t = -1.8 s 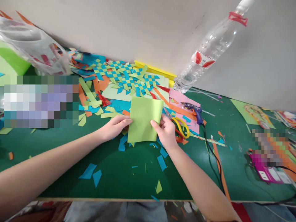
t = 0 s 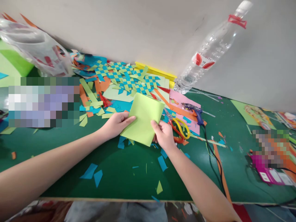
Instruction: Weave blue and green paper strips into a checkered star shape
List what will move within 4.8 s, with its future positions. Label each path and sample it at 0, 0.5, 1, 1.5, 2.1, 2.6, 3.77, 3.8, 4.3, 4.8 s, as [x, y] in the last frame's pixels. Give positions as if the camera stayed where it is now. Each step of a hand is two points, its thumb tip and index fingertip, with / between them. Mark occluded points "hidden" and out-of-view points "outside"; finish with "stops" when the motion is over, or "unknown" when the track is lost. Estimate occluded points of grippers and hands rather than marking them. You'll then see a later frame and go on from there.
folded light green paper square: [143, 119] [144, 123] [144, 123] [144, 125] [144, 125] [144, 124] [143, 121] [144, 121] [141, 114] [140, 111]
left hand: [137, 118]/[134, 125] [138, 121]/[135, 126] [138, 122]/[134, 127] [138, 123]/[134, 128] [139, 124]/[134, 129] [138, 123]/[136, 127] [137, 120]/[134, 125] [137, 120]/[134, 125] [132, 114]/[130, 120] [131, 114]/[125, 121]
right hand: [152, 121]/[151, 129] [151, 124]/[152, 119] [158, 118]/[159, 129] [159, 117]/[155, 119] [163, 115]/[159, 115] [164, 115]/[163, 126] [155, 119]/[158, 130] [155, 119]/[158, 130] [150, 123]/[151, 131] [152, 121]/[151, 124]

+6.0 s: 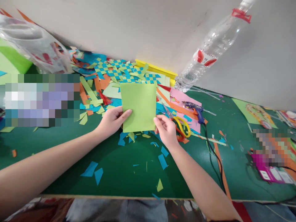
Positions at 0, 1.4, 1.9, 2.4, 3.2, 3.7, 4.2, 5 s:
folded light green paper square: [139, 108] [147, 114] [147, 114] [146, 115] [140, 122] [138, 124] [135, 129] [135, 129]
left hand: [131, 112]/[124, 120] [133, 117]/[127, 127] [133, 117]/[127, 127] [132, 117]/[125, 124] [128, 115]/[133, 113] [135, 119]/[140, 104] [142, 133]/[149, 118] [142, 132]/[147, 120]
right hand: [155, 119]/[154, 121] [158, 117]/[161, 124] [161, 116]/[162, 124] [161, 115]/[161, 120] [152, 121]/[153, 123] [151, 122]/[151, 125] [149, 124]/[151, 126] [142, 130]/[144, 116]

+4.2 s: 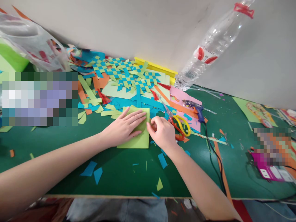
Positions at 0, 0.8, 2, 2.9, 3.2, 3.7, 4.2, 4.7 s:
right hand: [149, 123]/[151, 125] [142, 129]/[144, 115] [147, 125]/[148, 131] [144, 131]/[151, 141] [145, 129]/[149, 137] [146, 126]/[145, 130] [144, 128]/[143, 131] [144, 128]/[141, 119]

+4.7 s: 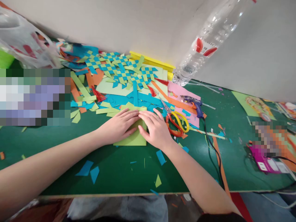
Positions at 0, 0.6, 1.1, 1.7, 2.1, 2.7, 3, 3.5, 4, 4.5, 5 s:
scissors with yellow and red handles: [174, 118] [174, 118] [171, 114] [171, 115] [173, 110] [173, 113] [173, 112] [173, 112] [173, 111] [173, 113] [173, 114]
left hand: [138, 129]/[142, 118] [138, 129]/[143, 117] [137, 128]/[142, 118] [138, 129]/[143, 117] [137, 129]/[136, 119] [139, 135]/[146, 124] [130, 129]/[141, 136] [138, 135]/[139, 114] [130, 125]/[139, 125] [135, 122]/[134, 109] [136, 128]/[139, 112]
right hand: [140, 125]/[138, 116] [137, 130]/[141, 112] [170, 111]/[172, 107] [171, 120]/[176, 119] [173, 117]/[179, 109] [169, 120]/[178, 108] [170, 119]/[178, 108] [171, 118]/[179, 107] [171, 117]/[179, 108] [171, 118]/[178, 110] [171, 119]/[177, 112]

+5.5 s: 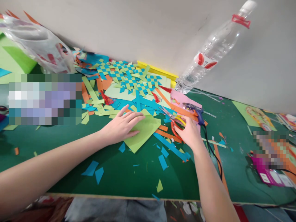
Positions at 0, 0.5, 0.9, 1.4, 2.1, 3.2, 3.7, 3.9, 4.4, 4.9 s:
folded light green paper square: [140, 131] [140, 131] [140, 131] [140, 136] [142, 141] [143, 134] [138, 127] [138, 126] [139, 129] [129, 117]
left hand: [139, 129]/[145, 118] [139, 128]/[147, 120] [138, 124]/[142, 113] [142, 152]/[154, 141] [136, 172]/[157, 149] [141, 163]/[155, 143] [144, 147]/[151, 134] [143, 145]/[149, 134] [142, 151]/[150, 137] [137, 124]/[139, 115]

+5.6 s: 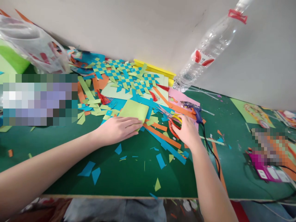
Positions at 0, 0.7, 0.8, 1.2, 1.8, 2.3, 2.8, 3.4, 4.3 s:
folded light green paper square: [131, 116] [128, 109] [129, 113] [130, 116] [122, 96] [125, 108] [125, 108] [128, 114] [132, 122]
left hand: [136, 132]/[143, 127] [128, 122]/[136, 121] [132, 127]/[138, 124] [135, 133]/[140, 129] [127, 117]/[138, 111] [134, 122]/[138, 117] [134, 122]/[138, 117] unknown

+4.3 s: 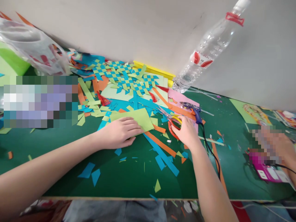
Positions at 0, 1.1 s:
folded light green paper square: [131, 123] [122, 122]
left hand: [134, 135]/[145, 132] [137, 134]/[145, 124]

